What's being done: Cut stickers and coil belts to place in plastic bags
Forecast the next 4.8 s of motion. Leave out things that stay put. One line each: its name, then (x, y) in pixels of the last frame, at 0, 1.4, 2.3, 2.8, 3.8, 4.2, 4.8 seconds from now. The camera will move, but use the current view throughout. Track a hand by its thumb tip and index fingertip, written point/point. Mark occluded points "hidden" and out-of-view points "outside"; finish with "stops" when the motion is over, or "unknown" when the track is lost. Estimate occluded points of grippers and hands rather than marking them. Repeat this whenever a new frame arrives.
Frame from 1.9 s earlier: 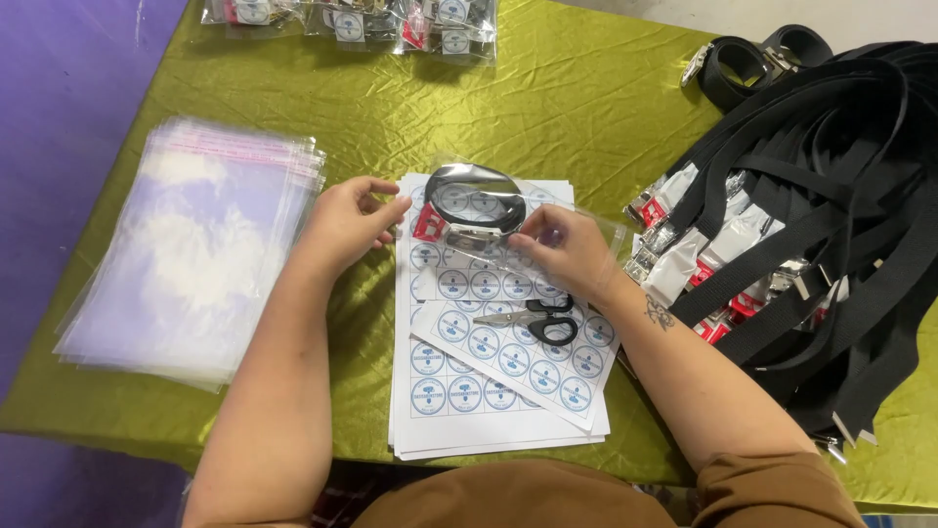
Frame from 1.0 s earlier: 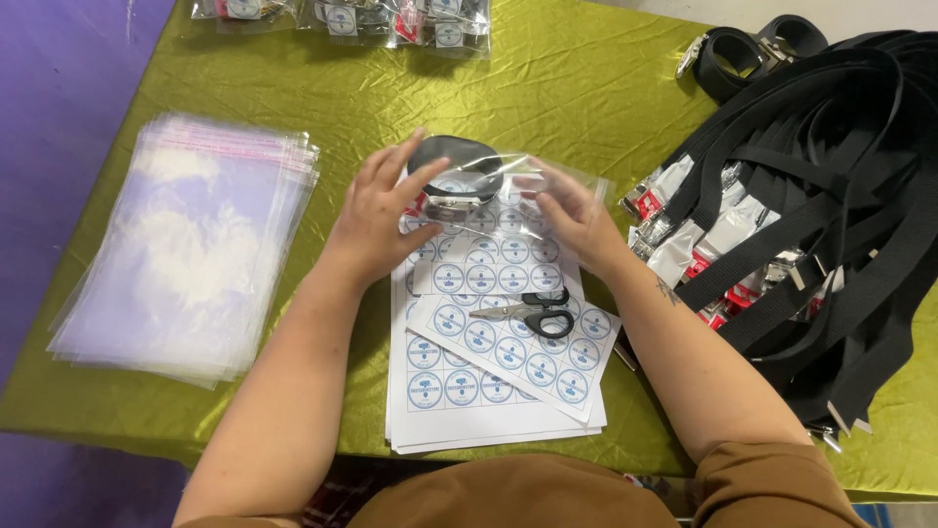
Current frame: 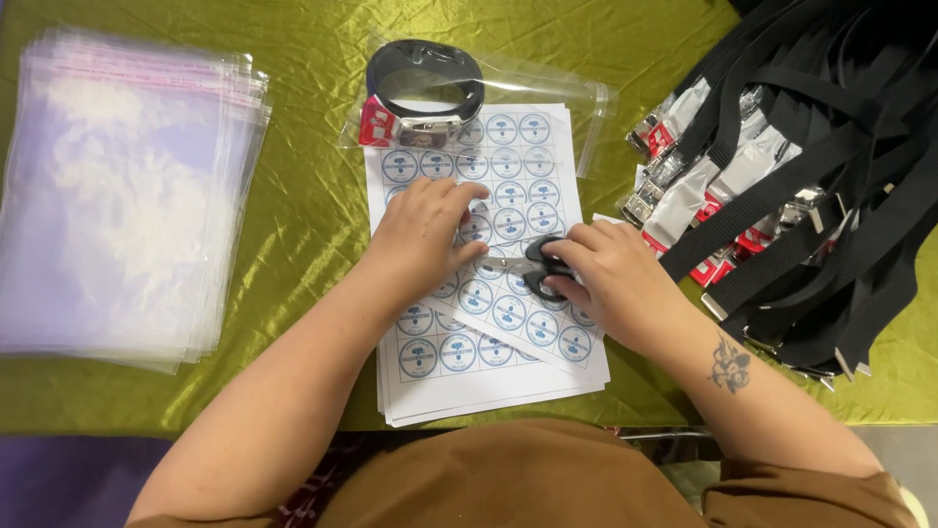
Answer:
black-handled scissors: (531, 267) (580, 296) (558, 299) (556, 297) (552, 286) stops
narrow strip of stickers: (476, 227) (487, 194) (503, 234) (506, 239) (502, 234) stops
single round blue sticker: hidden (527, 176) (545, 214) (551, 221) (544, 210) stops
left hand: (479, 245)/(481, 199) (492, 195)/(479, 205) (516, 228)/(490, 248) (519, 233)/(495, 251) (516, 226)/(499, 242) stops
right hand: (552, 281)/(553, 253) (602, 325)/(548, 319) (567, 327)/(535, 321) (565, 324)/(535, 321) (555, 316)/(547, 323) (550, 314)/(551, 322) (548, 315)/(557, 321)

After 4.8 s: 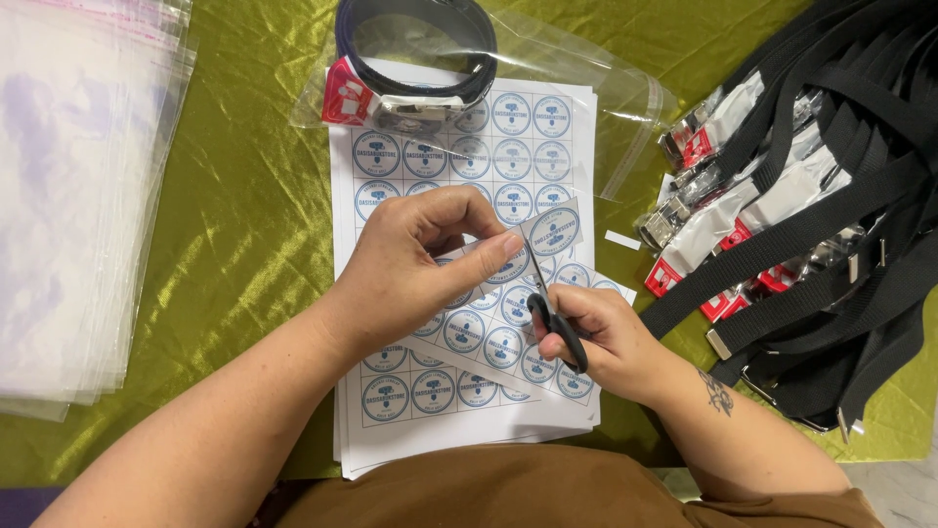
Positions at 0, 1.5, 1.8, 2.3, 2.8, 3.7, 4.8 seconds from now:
coiled black belt with red tag: (415, 54) (415, 54) (415, 54) (415, 54) (415, 54) (415, 54) (443, 28)
clear plastic bag: (487, 87) (487, 87) (487, 87) (487, 87) (487, 87) (487, 87) (520, 51)
black-handled scissors: (547, 304) (548, 308) (546, 309) (541, 303) (527, 268) (540, 273) (540, 273)
narrow strip of stickers: (501, 261) (495, 277) (492, 276) (483, 267) hidden hidden (415, 253)
single round blue sticker: (554, 230) (559, 250) (553, 249) (556, 230) (517, 174) (559, 255) (627, 82)
left hand: (518, 243)/(496, 261) (524, 265)/(495, 221) (524, 270)/(562, 254) (530, 273)/(554, 214) (489, 190)/(497, 145) (543, 249)/(540, 246) (386, 59)/outside
right hand: (542, 344)/(547, 341) (540, 345)/(546, 340) (535, 345)/(545, 342) (531, 341)/(544, 341) (552, 298)/(559, 271) (578, 245)/(572, 237) (632, 97)/(646, 101)

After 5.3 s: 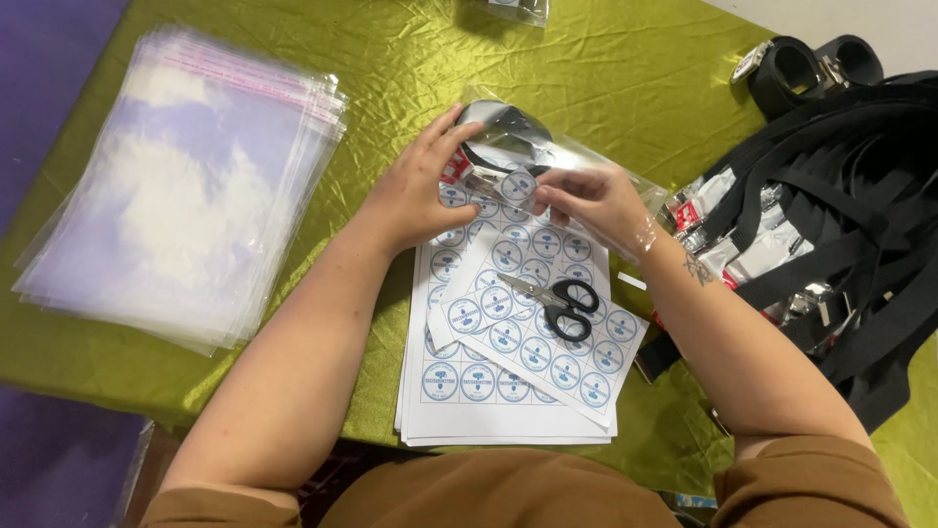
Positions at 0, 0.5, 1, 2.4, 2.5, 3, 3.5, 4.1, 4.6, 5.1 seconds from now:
coiled black belt with red tag: (501, 145) (497, 147) (505, 152) (505, 155) (505, 155) (506, 152) (520, 159) (508, 162) (496, 167) (529, 184)
clear plastic bag: (545, 172) (546, 182) (545, 192) (546, 193) (547, 192) (548, 192) (566, 166) (556, 144) (541, 130) (577, 127)
single round blue sticker: (517, 186) (491, 186) (481, 188) (471, 184) (471, 184) (470, 189) hidden hidden hidden hidden
left hand: (475, 218)/(483, 129) (494, 222)/(488, 137) (502, 222)/(486, 136) (505, 218)/(486, 134) (506, 221)/(487, 135) (506, 220)/(487, 136) (504, 223)/(487, 133) (475, 146)/(458, 128) (457, 131)/(456, 129) (483, 144)/(487, 134)
right hand: (539, 200)/(536, 190) (520, 187)/(508, 196) (506, 196)/(487, 182) (504, 215)/(469, 181) (506, 213)/(468, 180) (500, 203)/(467, 165) (626, 195)/(606, 179) (593, 170)/(584, 184) (580, 145)/(581, 150) (631, 162)/(631, 160)

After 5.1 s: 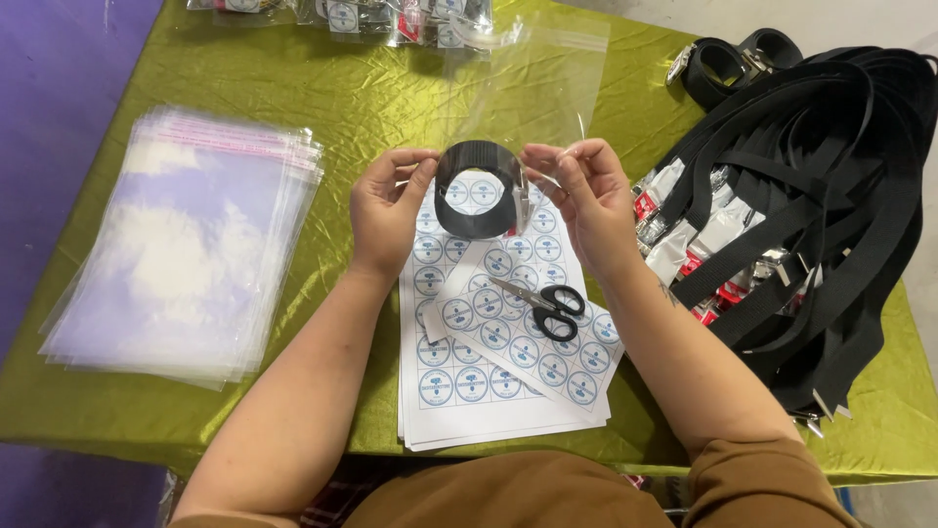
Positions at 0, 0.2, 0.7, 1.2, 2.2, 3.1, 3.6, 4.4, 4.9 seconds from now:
coiled black belt with red tag: (479, 191) (473, 186) (471, 188) (464, 195) (462, 204) (463, 206) (463, 206) (459, 153) (482, 186)
clear plastic bag: (513, 135) (510, 139) (509, 146) (497, 146) (488, 149) (482, 160) (475, 200) (463, 159) (479, 189)
left hand: (432, 162)/(435, 153) (427, 159)/(429, 156) (429, 163)/(423, 160) (414, 155)/(406, 155) (405, 152)/(410, 141) (407, 154)/(408, 152) (395, 158)/(398, 158) (405, 149)/(442, 156) (431, 170)/(454, 169)
right hand: (565, 158)/(565, 157) (566, 165)/(569, 162) (548, 175)/(558, 167) (554, 167)/(571, 160) (549, 172)/(549, 158) (549, 175)/(551, 157) (552, 182)/(551, 184) (558, 180)/(550, 189) (513, 198)/(508, 187)

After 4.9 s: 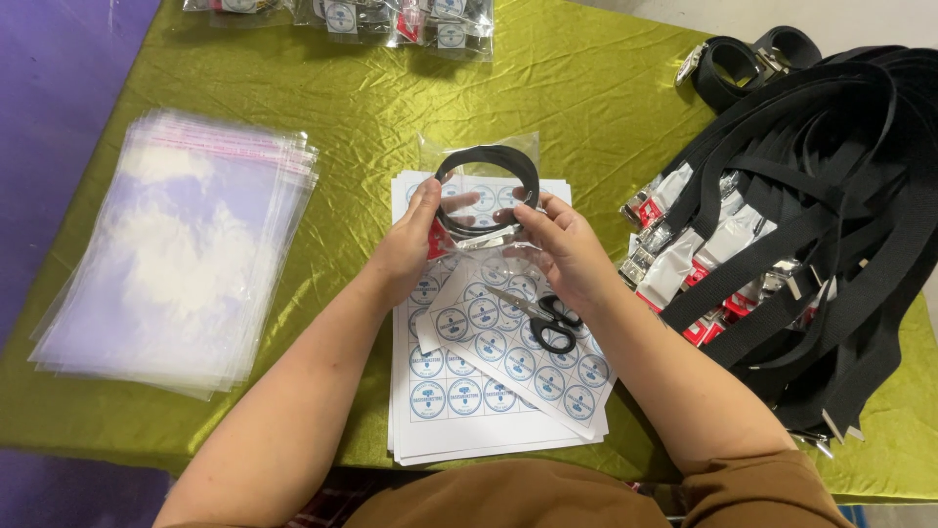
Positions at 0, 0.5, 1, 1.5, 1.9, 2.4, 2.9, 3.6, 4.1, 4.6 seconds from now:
coiled black belt with red tag: (485, 195) (485, 189) (548, 57) (552, 0) (537, 12) (534, 12) (534, 4) (538, 28) stops
clear plastic bag: (482, 198) (485, 189) (548, 64) (552, 5) (537, 14) (534, 18) (534, 9) (539, 35) stops
left hand: (432, 178)/(458, 175) (439, 181)/(450, 182) (435, 175)/(438, 166) (434, 167)/(432, 152) (435, 166)/(435, 153) (439, 171)/(440, 158) (451, 174)/(449, 159) (477, 205)/(475, 189) (478, 214)/(478, 201) (482, 217)/(481, 205)
right hand: (518, 207)/(513, 194) (518, 205)/(516, 185) (581, 78)/(589, 74) (576, 2)/(580, 13) (564, 8)/(575, 21) (576, 9)/(586, 15) (516, 53)/(538, 3) (751, 187)/(736, 149) (759, 208)/(765, 180) (798, 179)/(824, 152)

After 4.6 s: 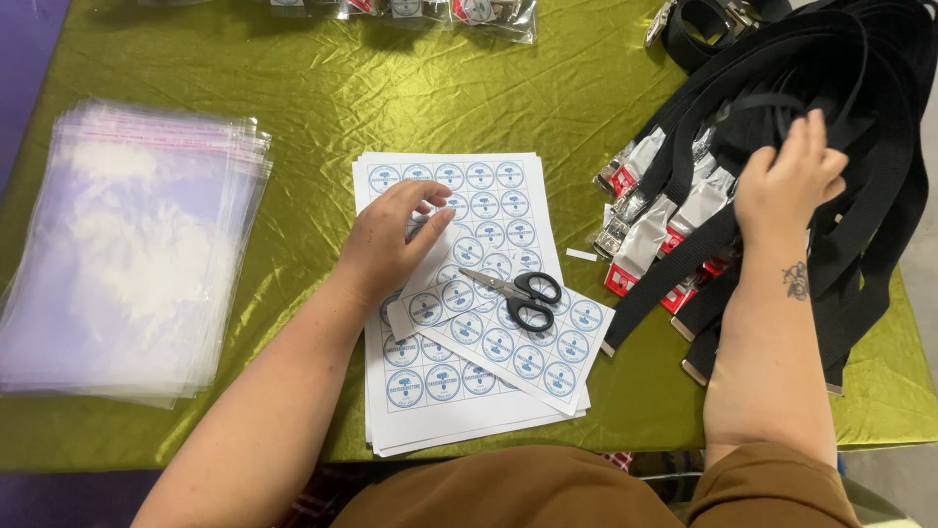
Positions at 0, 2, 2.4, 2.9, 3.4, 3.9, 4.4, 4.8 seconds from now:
black belt with silver buckle: (777, 106) (569, 109) (579, 100) (624, 76) (542, 40) (515, 61) (512, 83) (508, 80)
left hand: (449, 213)/(448, 199) (353, 163)/(348, 133) (359, 164)/(359, 135) (382, 166)/(382, 138) (373, 165)/(348, 116) (397, 171)/(377, 128) (392, 165)/(367, 125) (423, 185)/(387, 137)
right hand: (773, 150)/(798, 120) (824, 93)/(810, 77) (742, 103)/(749, 92) (899, 13)/(883, 16) (728, 10)/outside (594, 147)/(624, 100) (510, 200)/(502, 185) (481, 241)/(464, 201)

